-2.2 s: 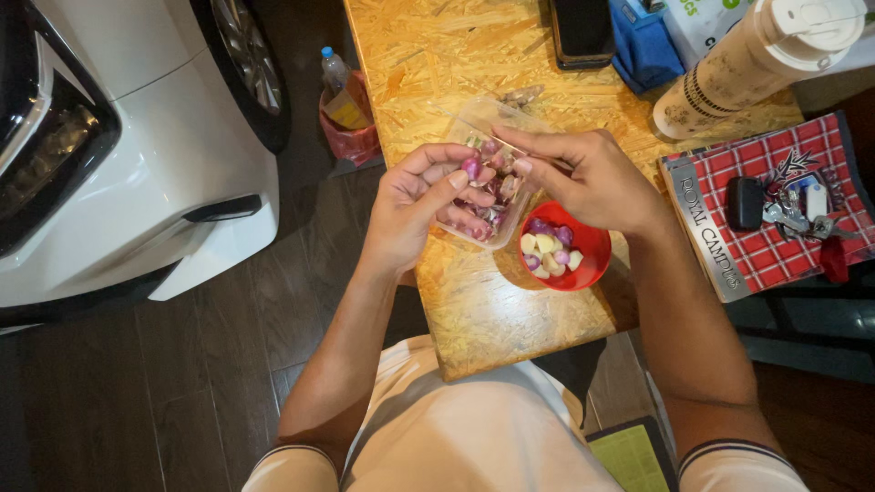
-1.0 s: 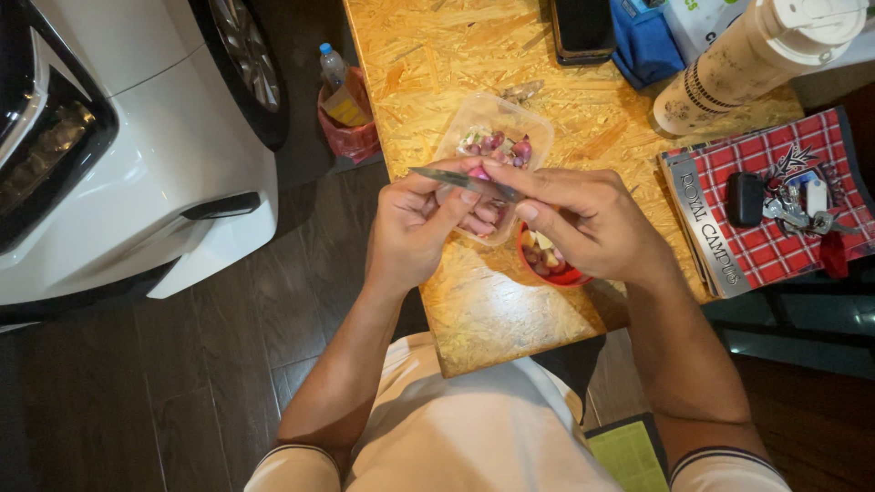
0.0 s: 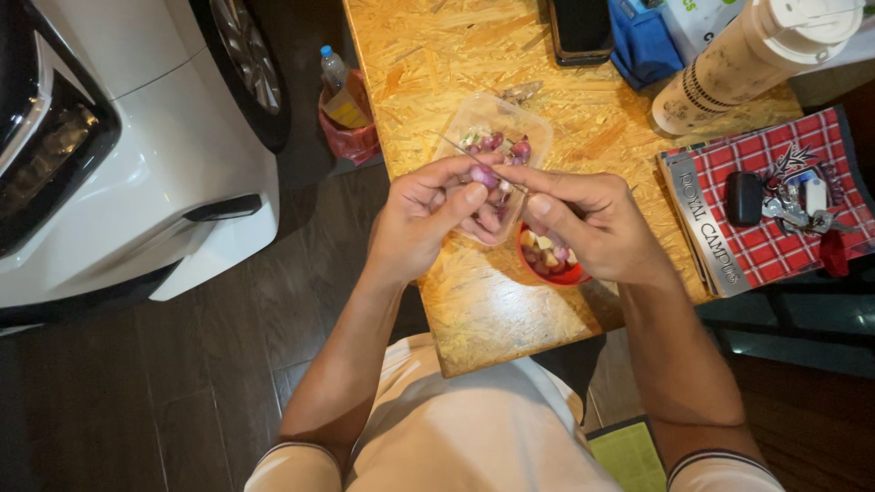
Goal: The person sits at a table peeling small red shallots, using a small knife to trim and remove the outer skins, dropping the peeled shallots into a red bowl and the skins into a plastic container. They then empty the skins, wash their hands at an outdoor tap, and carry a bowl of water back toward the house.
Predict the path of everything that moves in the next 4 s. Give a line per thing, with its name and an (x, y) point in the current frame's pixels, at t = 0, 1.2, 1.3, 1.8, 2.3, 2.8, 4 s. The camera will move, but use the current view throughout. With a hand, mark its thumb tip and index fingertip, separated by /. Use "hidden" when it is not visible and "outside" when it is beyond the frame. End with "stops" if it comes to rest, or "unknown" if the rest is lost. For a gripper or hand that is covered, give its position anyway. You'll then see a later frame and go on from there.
small knife with wooden handle: (492, 169) (514, 169) (516, 153) (513, 151) (514, 112) (505, 107) (499, 114)
peeled purple shallot: (483, 176) (488, 176) (487, 181) (478, 178) (460, 177) (542, 250) (542, 250)
left hand: (475, 194)/(492, 166) (480, 194)/(493, 164) (479, 193)/(499, 168) (467, 172)/(482, 162) (456, 177)/(460, 152) (519, 247)/(520, 223) (461, 165)/(469, 140)
right hand: (528, 208)/(502, 169) (543, 196)/(515, 164) (546, 185)/(517, 154) (545, 183)/(515, 154) (554, 149)/(525, 121) (522, 137)/(501, 124) (496, 147)/(493, 133)

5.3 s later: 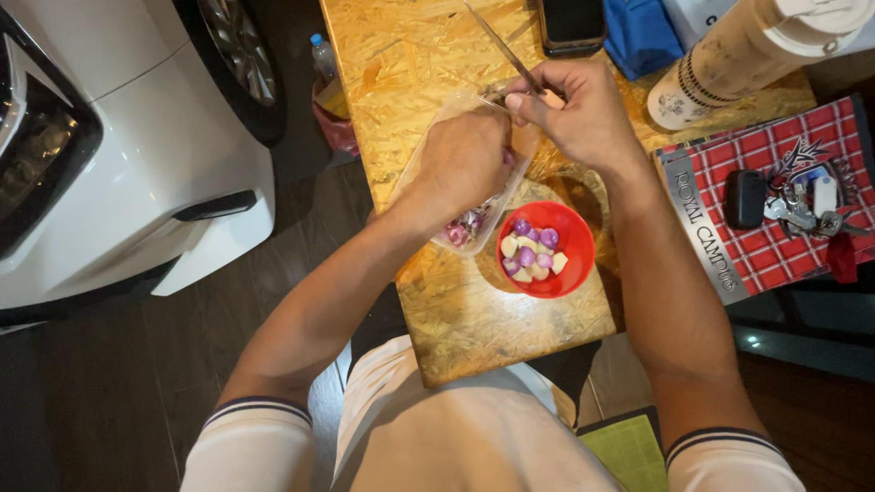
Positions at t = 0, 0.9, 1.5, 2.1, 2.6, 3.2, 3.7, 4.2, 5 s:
small knife with wooden handle: (520, 67) (515, 86) (502, 94) (515, 78) (530, 89) (549, 72) (542, 65) stops
small red shallot: hidden (480, 145) (474, 153) (472, 140) (476, 60) (501, 75) (493, 61) stops
left hand: (509, 156)/(500, 145) (480, 138)/(491, 137) (481, 165)/(477, 143) (469, 139)/(481, 132) (481, 65)/(478, 52) (507, 70)/(498, 58) (466, 149)/(458, 147) (471, 116)/(481, 109) (481, 120)/(491, 117)
right hand: (510, 99)/(510, 95) (505, 154)/(507, 132) (491, 145)/(492, 137) (496, 124)/(498, 120) (520, 140)/(531, 133) (542, 111)/(534, 95) (526, 100)/(524, 89) (521, 95)/(516, 87) (507, 121)/(512, 115)

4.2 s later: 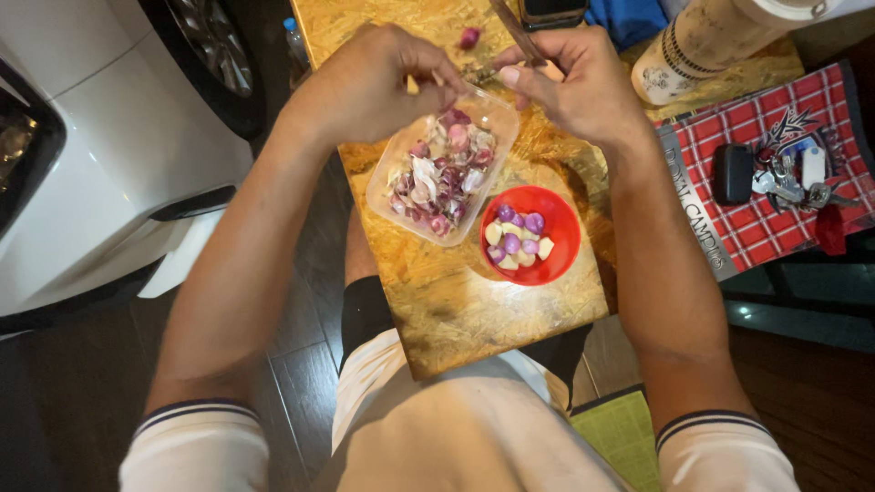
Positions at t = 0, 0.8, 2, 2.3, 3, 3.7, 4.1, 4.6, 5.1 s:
small knife with wooden handle: (520, 37) (520, 41) (482, 70) (479, 97) (551, 12) (524, 71) (510, 36) (506, 38) (524, 76)
small red shallot: hidden (473, 113) (474, 125) (454, 121) (521, 73) (511, 76) hidden hidden hidden
left hand: (452, 98)/(462, 90) (463, 103)/(473, 99) (456, 123)/(460, 111) (442, 112)/(454, 114) (443, 144)/(436, 139) (429, 138)/(428, 133) (450, 128)/(457, 115) (416, 132)/(414, 128) (444, 141)/(423, 147)
right hand: (504, 74)/(498, 66) (490, 102)/(495, 96) (474, 116)/(484, 112) (468, 122)/(478, 116) (529, 59)/(541, 58) (488, 91)/(496, 76) (493, 82)/(497, 73) (494, 80)/(497, 72) (488, 91)/(493, 76)

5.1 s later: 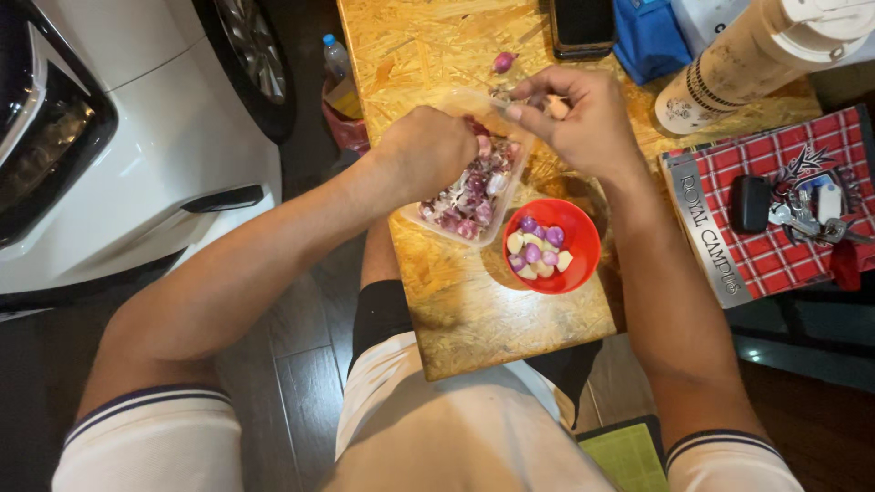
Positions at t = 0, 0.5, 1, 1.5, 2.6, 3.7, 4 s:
small knife with wooden handle: (550, 100) (547, 64) (519, 72) (511, 89) (567, 49) (553, 113) (581, 89)
small red shallot: hidden (480, 130) (485, 131) (476, 149) (501, 71) (503, 156) (513, 161)
left hand: (467, 156)/(446, 160) (480, 118)/(489, 123) (480, 144)/(492, 115) (477, 154)/(479, 130) (495, 69)/(507, 51) (483, 162)/(487, 148) (480, 154)/(487, 152)
right hand: (514, 111)/(520, 97) (513, 119)/(508, 105) (489, 146)/(493, 107) (493, 140)/(493, 136) (530, 100)/(534, 80) (513, 166)/(506, 134) (528, 171)/(525, 142)

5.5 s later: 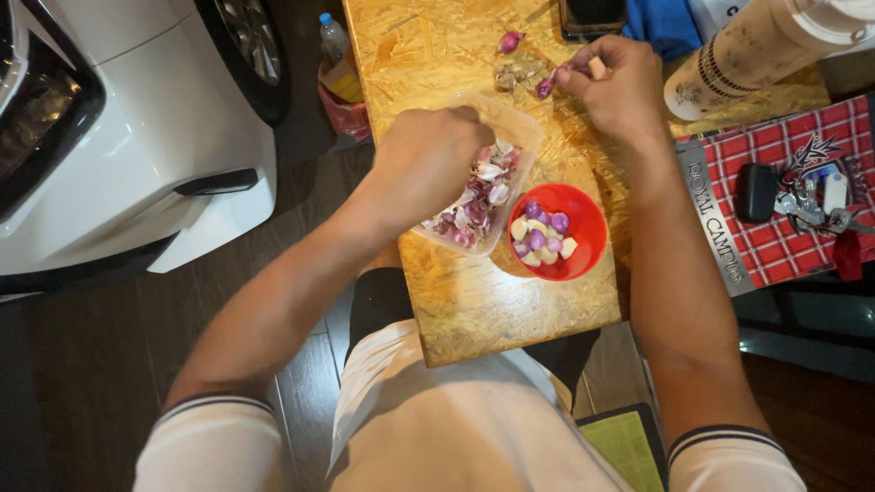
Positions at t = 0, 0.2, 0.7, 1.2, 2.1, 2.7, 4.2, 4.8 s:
small knife with wooden handle: (593, 63) (589, 61) (546, 53) (510, 81) (522, 69) (511, 79) (508, 93) (517, 92)
small red shallot: hidden hidden (482, 131) (478, 120) (483, 142) (488, 145) (475, 141) (459, 139)
left hand: (457, 160)/(474, 155) (473, 154)/(471, 155) (470, 141)/(490, 122) (479, 137)/(481, 115) (481, 153)/(486, 134) (473, 141)/(485, 124) (481, 161)/(480, 129) (452, 143)/(461, 120)
right hand: (560, 72)/(576, 66) (560, 71)/(579, 50) (524, 109)/(521, 91) (495, 126)/(495, 117) (500, 136)/(501, 134) (499, 141)/(499, 136) (494, 142)/(499, 131) (503, 137)/(503, 128)

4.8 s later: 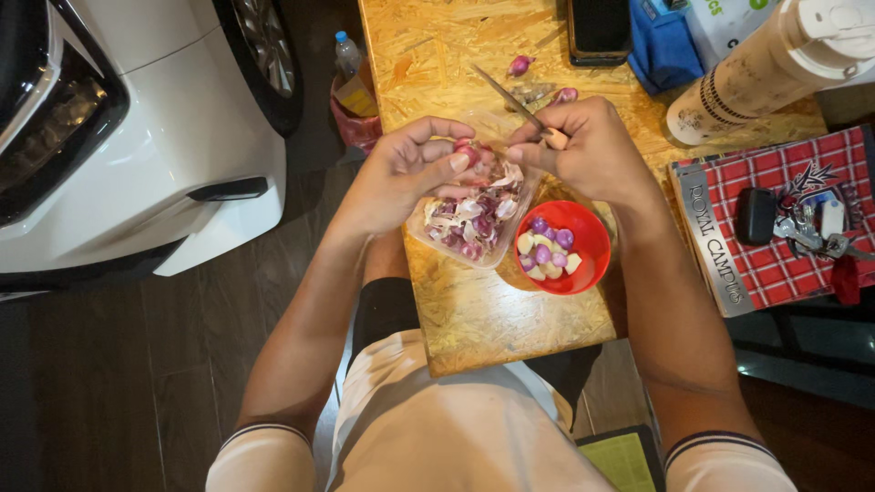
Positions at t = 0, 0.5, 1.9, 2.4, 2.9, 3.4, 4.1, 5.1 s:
small knife with wooden handle: (525, 112) (546, 139) (633, 62) (582, 75) (578, 75) (565, 73) (512, 138) (505, 143)
small red shallot: (468, 154) (477, 147) (552, 79) (545, 75) stops
left hand: (461, 158)/(470, 137) (465, 149)/(479, 132) (546, 77)/(543, 60) (471, 201)/(472, 200) (497, 184)/(501, 184) (498, 193)/(505, 193) (499, 193)/(494, 169) (499, 184)/(494, 159)
right hand: (510, 154)/(511, 145) (501, 156)/(506, 142) (600, 67)/(595, 69) (558, 90)/(557, 87) (555, 91)/(556, 88) (553, 95)/(553, 91) (507, 186)/(513, 168) (511, 169)/(510, 162)

